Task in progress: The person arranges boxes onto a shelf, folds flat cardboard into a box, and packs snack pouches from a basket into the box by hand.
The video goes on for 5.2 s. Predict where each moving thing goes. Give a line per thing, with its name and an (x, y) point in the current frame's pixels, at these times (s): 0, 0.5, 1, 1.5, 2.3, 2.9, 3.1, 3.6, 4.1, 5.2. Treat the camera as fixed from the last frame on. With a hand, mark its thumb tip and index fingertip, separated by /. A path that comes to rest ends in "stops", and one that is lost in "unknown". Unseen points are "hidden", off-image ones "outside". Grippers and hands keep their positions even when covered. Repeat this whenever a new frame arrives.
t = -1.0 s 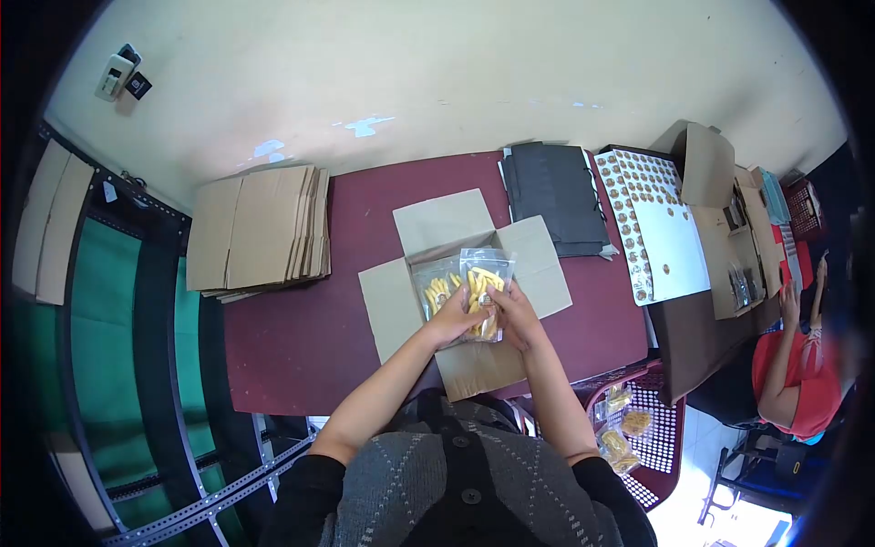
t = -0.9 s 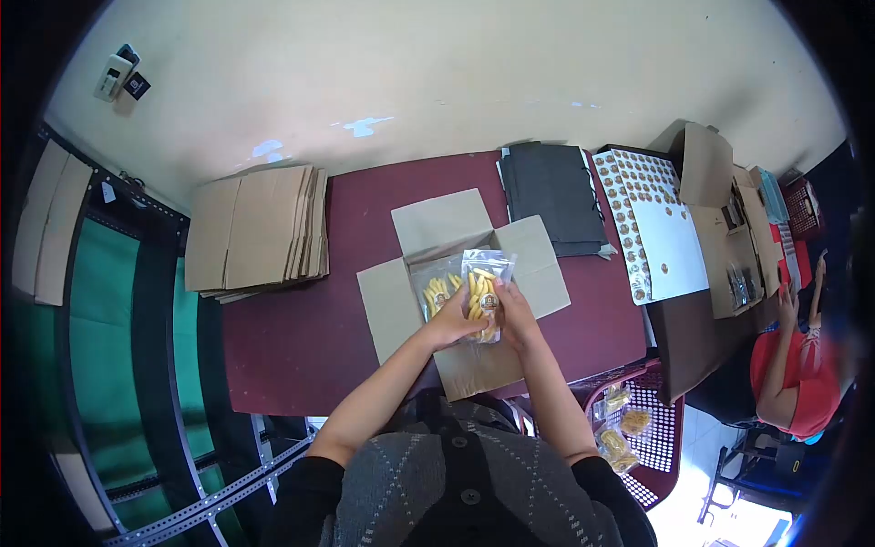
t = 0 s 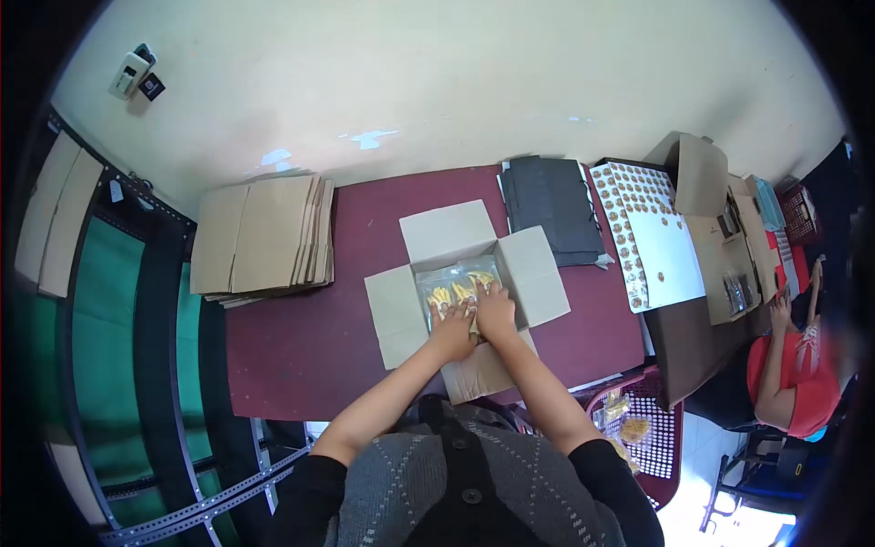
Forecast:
clear pouch of curved yellow snacks: hidden hidden (606, 444) (614, 449) (594, 447) (631, 418) (619, 407) (484, 347) (429, 338) (490, 311)
left hand: (472, 336)/(473, 309) (491, 357)/(498, 326) (572, 434)/(591, 417) (613, 464)/(620, 458) (611, 439)/(603, 448) (634, 426)/(634, 418) (616, 419)/(617, 401) (479, 376)/(470, 344) (425, 356)/(416, 338) (497, 343)/(475, 295)
right hand: (477, 308)/(479, 281) (511, 346)/(517, 328) (598, 453)/(605, 446) (606, 490)/(608, 487) (619, 462)/(615, 458) (629, 439)/(630, 432) (628, 426)/(623, 418) (496, 368)/(485, 354) (440, 356)/(429, 345) (500, 315)/(492, 307)

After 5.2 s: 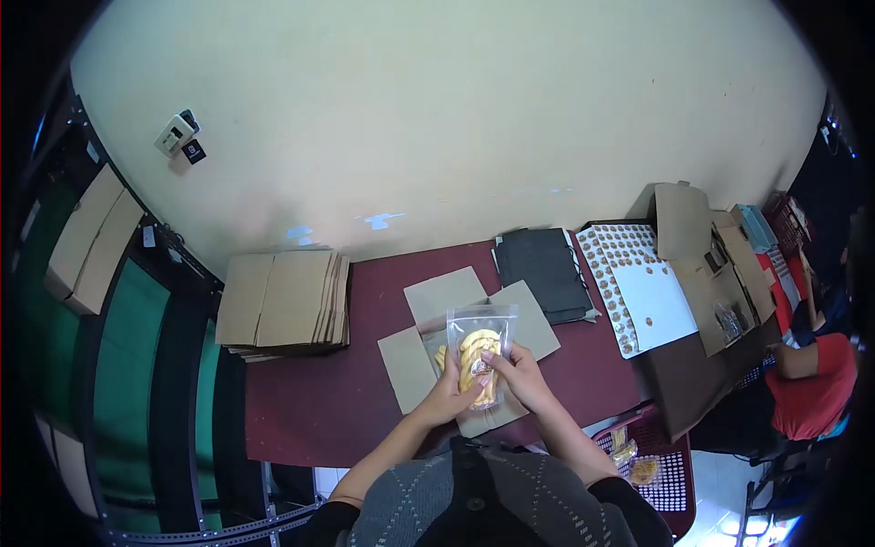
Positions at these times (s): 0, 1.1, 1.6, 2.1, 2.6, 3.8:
clear pouch of curved yellow snacks: (480, 357) (450, 400) (465, 368) (470, 374) (466, 381) (499, 348)
left hand: (484, 380)/(466, 343) (447, 366)/(452, 362) (461, 370)/(465, 342) (473, 375)/(474, 368) (458, 372)/(461, 371) (486, 389)/(481, 351)
right hand: (485, 356)/(480, 352) (478, 380)/(474, 376) (499, 357)/(494, 344) (485, 362)/(488, 351) (496, 370)/(494, 364) (542, 343)/(531, 337)

